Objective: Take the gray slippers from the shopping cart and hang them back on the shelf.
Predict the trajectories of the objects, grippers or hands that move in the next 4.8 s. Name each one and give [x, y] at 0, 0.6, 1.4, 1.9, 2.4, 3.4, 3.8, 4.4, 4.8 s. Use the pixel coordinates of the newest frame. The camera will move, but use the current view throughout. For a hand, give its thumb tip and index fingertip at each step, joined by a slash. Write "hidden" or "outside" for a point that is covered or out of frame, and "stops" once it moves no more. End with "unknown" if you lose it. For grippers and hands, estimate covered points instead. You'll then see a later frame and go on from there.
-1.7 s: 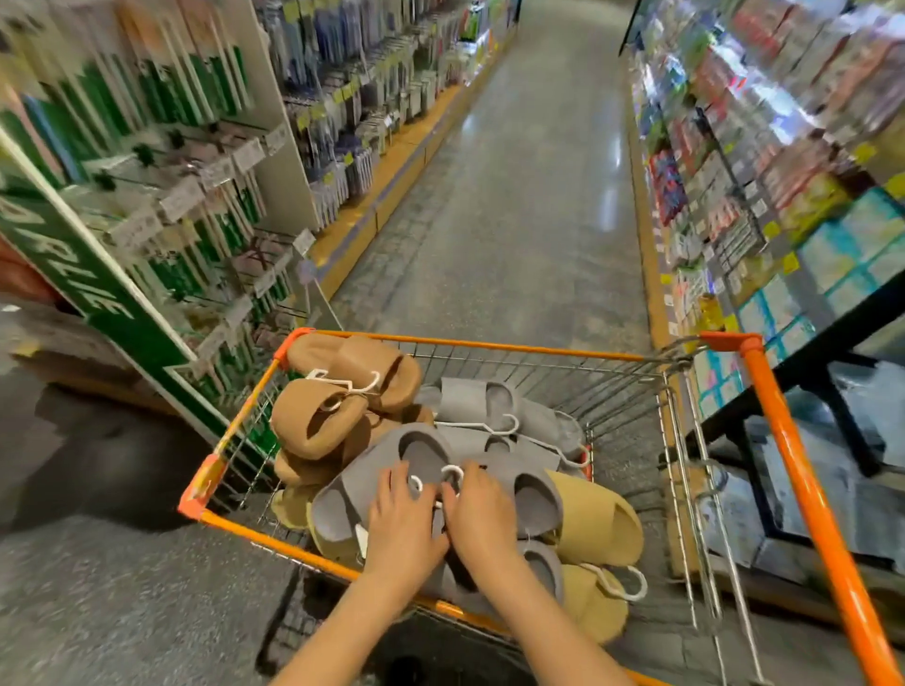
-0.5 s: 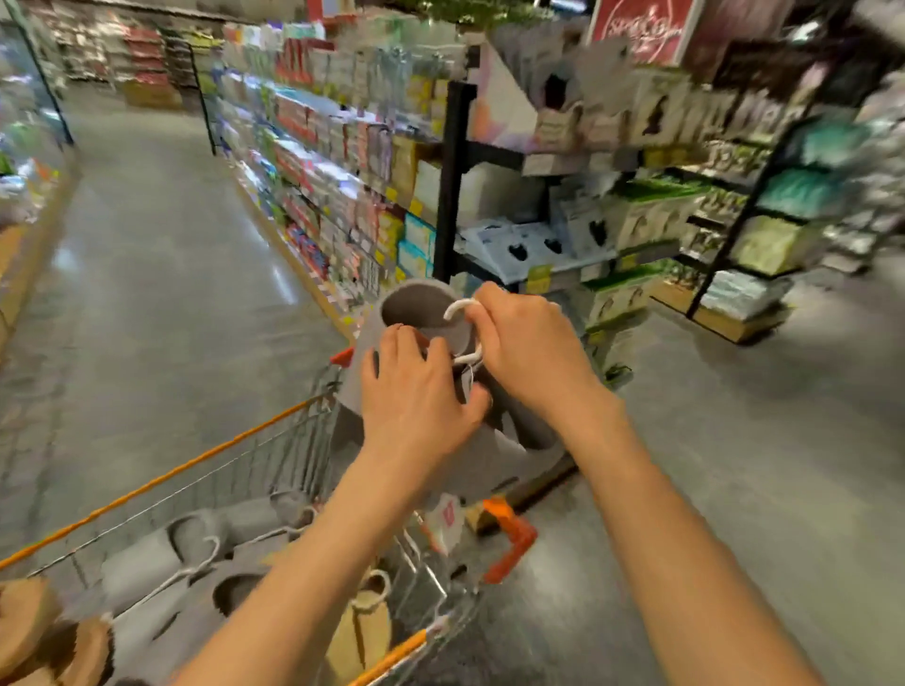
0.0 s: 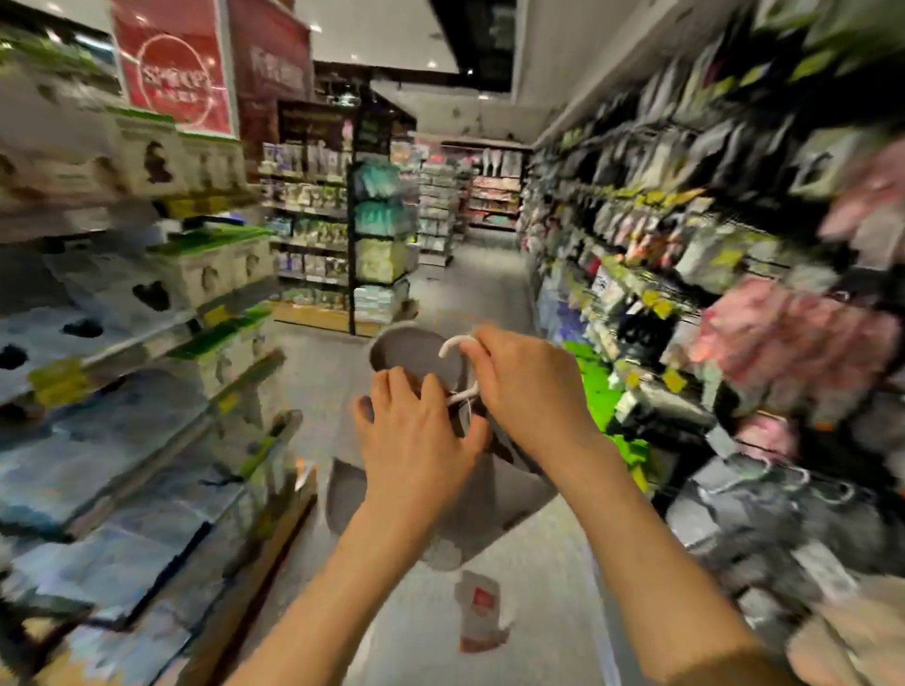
gray slippers on white hanger: [441, 453] [660, 409] [777, 364] [841, 347] [864, 331] [868, 340] [871, 342] [870, 340] hidden
left hand: [477, 420]/[436, 429] [703, 397]/[674, 400] [839, 368]/[821, 380] unknown
right hand: [457, 330]/[467, 341] [711, 335]/[718, 352] [865, 337]/[872, 351] outside outside outside outside outside [731, 489]/[736, 478]

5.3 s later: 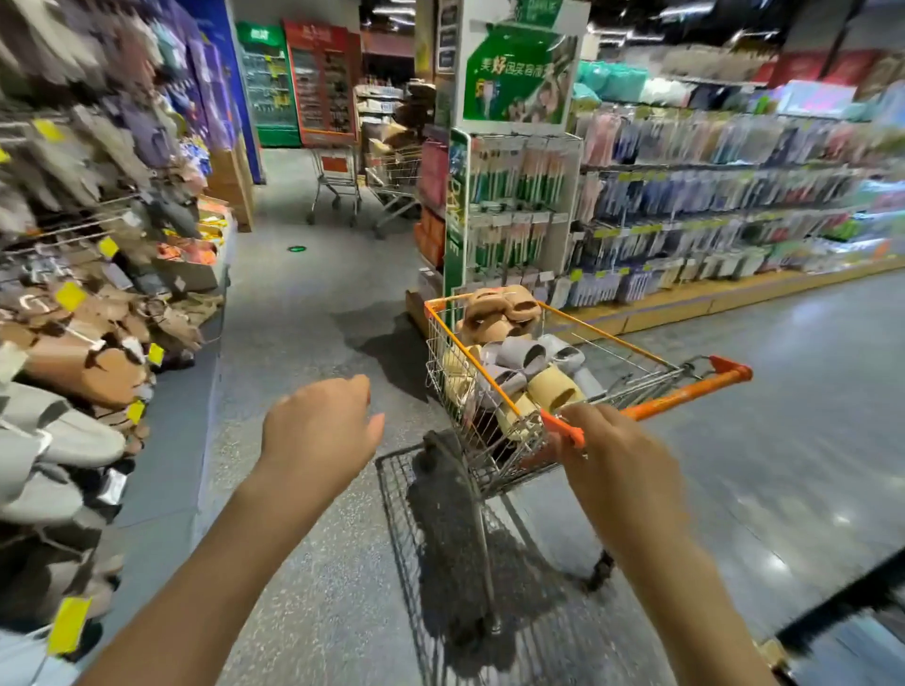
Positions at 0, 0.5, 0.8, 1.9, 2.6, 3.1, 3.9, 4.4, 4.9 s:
gray slippers on white hanger: [509, 365] [509, 365] [509, 365] [505, 363] [507, 360] [505, 359] [510, 343] [511, 345] [510, 351]
left hand: [388, 398]/[368, 387] [450, 286]/[444, 283] [468, 286]/[464, 286] [486, 360]/[482, 360] [496, 357]/[489, 355] [492, 354]/[485, 352] [488, 324]/[479, 324] [486, 312]/[479, 321] [504, 348]/[496, 356]
right hand: [554, 449]/[569, 435] [547, 307]/[555, 297] [552, 285]/[558, 284] [525, 347]/[534, 349] [535, 353]/[541, 357] [521, 354]/[524, 358] [530, 351]/[529, 351] [533, 350]/[532, 349] [524, 350]/[521, 342]

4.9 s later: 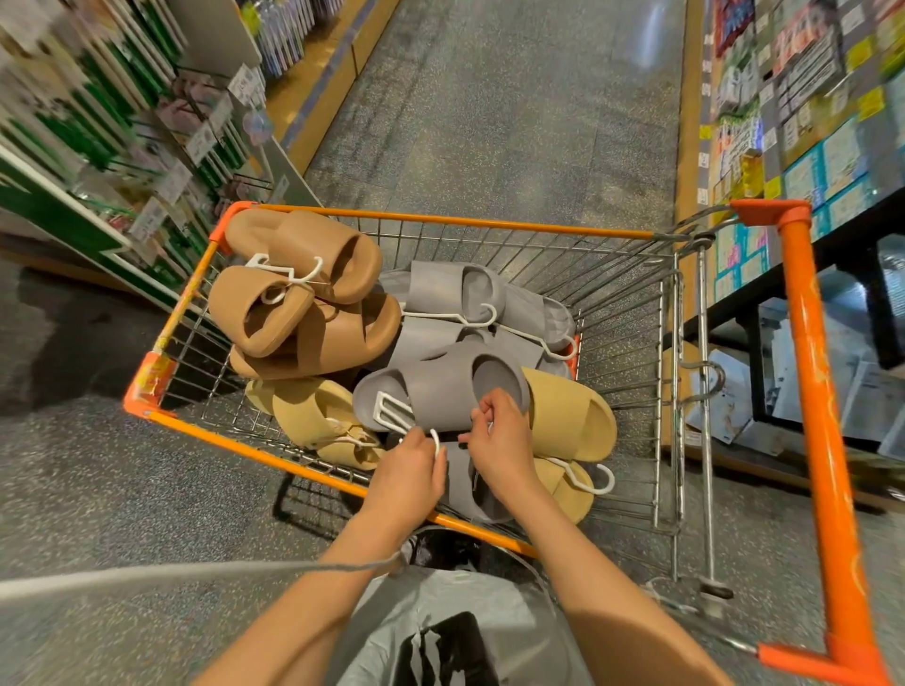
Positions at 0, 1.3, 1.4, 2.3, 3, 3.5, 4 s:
gray slippers on white hanger: [445, 421] [440, 427] [440, 427] [488, 413] outside hidden hidden
left hand: [444, 439]/[433, 452] [456, 479]/[443, 500] [464, 467]/[455, 495] [532, 384]/[549, 404] unknown
right hand: [475, 407]/[474, 416] [485, 416]/[485, 410] [486, 414]/[485, 410] [502, 366]/[500, 358] unknown

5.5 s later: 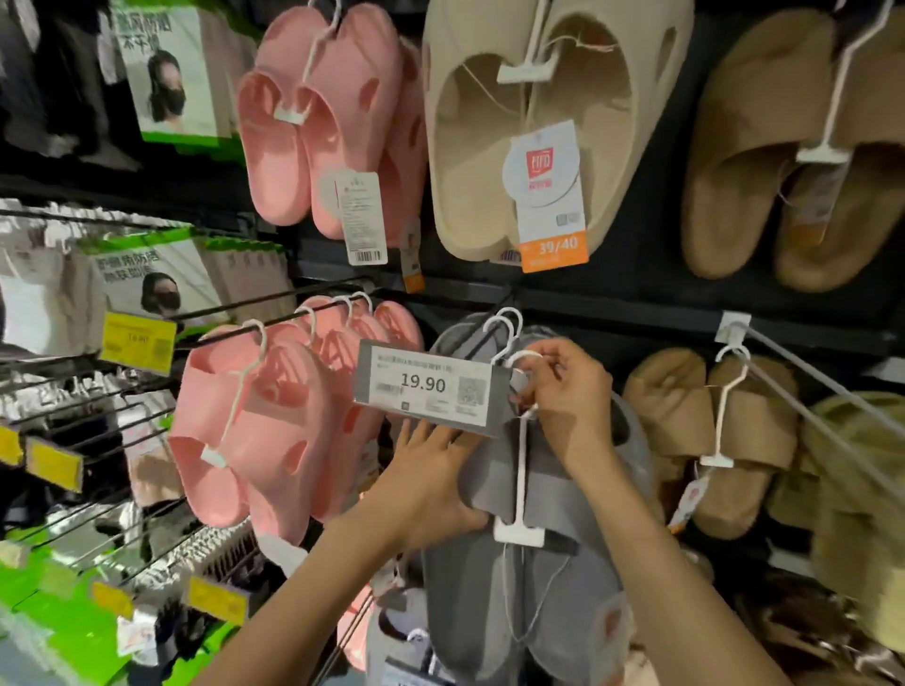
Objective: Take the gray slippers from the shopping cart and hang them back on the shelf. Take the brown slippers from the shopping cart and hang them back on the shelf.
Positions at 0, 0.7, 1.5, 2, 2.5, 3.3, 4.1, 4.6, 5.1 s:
gray slippers on white hanger: [526, 516] [452, 466] [456, 456] [450, 462] stops
left hand: [494, 515]/[496, 403] [436, 438]/[451, 355] [434, 475]/[453, 393] [512, 526]/[534, 505] unknown
right hand: [533, 357]/[521, 358] [521, 317]/[505, 309] [512, 342]/[502, 314] [588, 402]/[597, 384] unknown

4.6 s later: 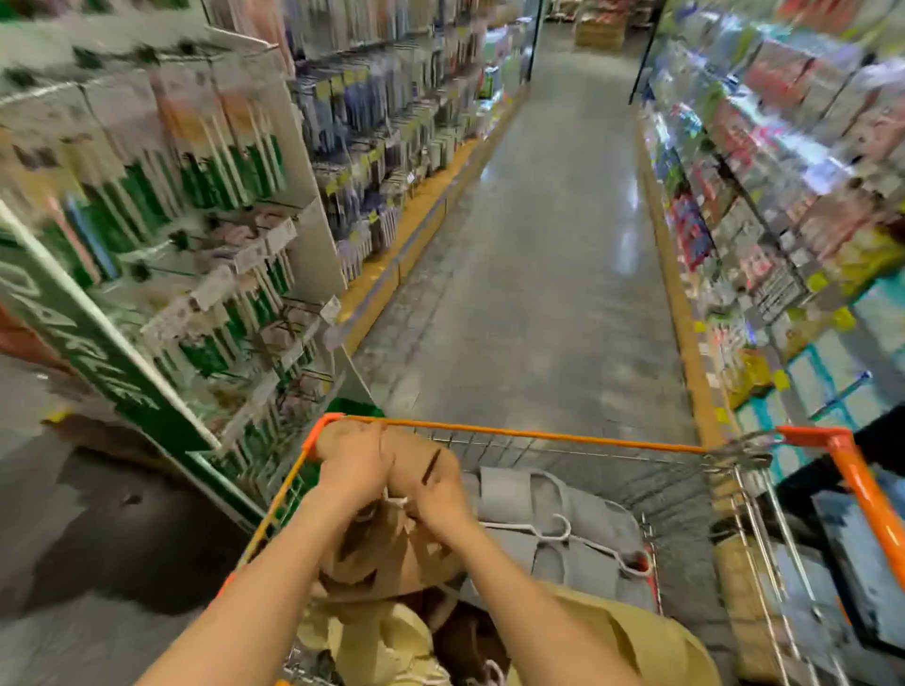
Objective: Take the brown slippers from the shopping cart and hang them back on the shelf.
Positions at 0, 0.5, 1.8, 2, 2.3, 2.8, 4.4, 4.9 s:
left hand: [386, 441]/[380, 423] [398, 460]/[383, 468] unknown

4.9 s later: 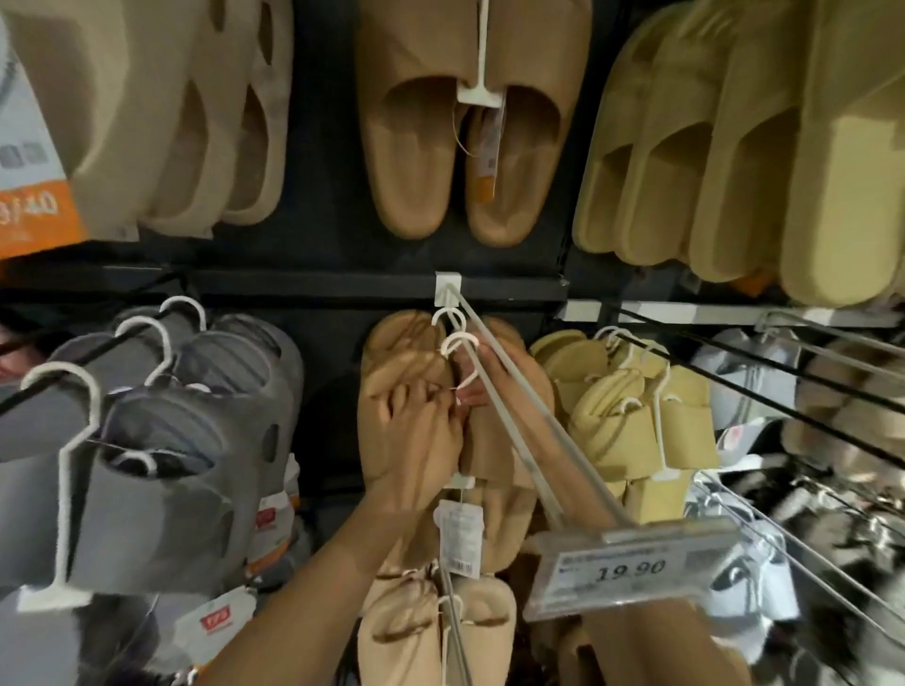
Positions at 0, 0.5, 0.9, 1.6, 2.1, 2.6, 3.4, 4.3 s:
left hand: [454, 403]/[447, 408] [596, 539]/[576, 507] outside unknown

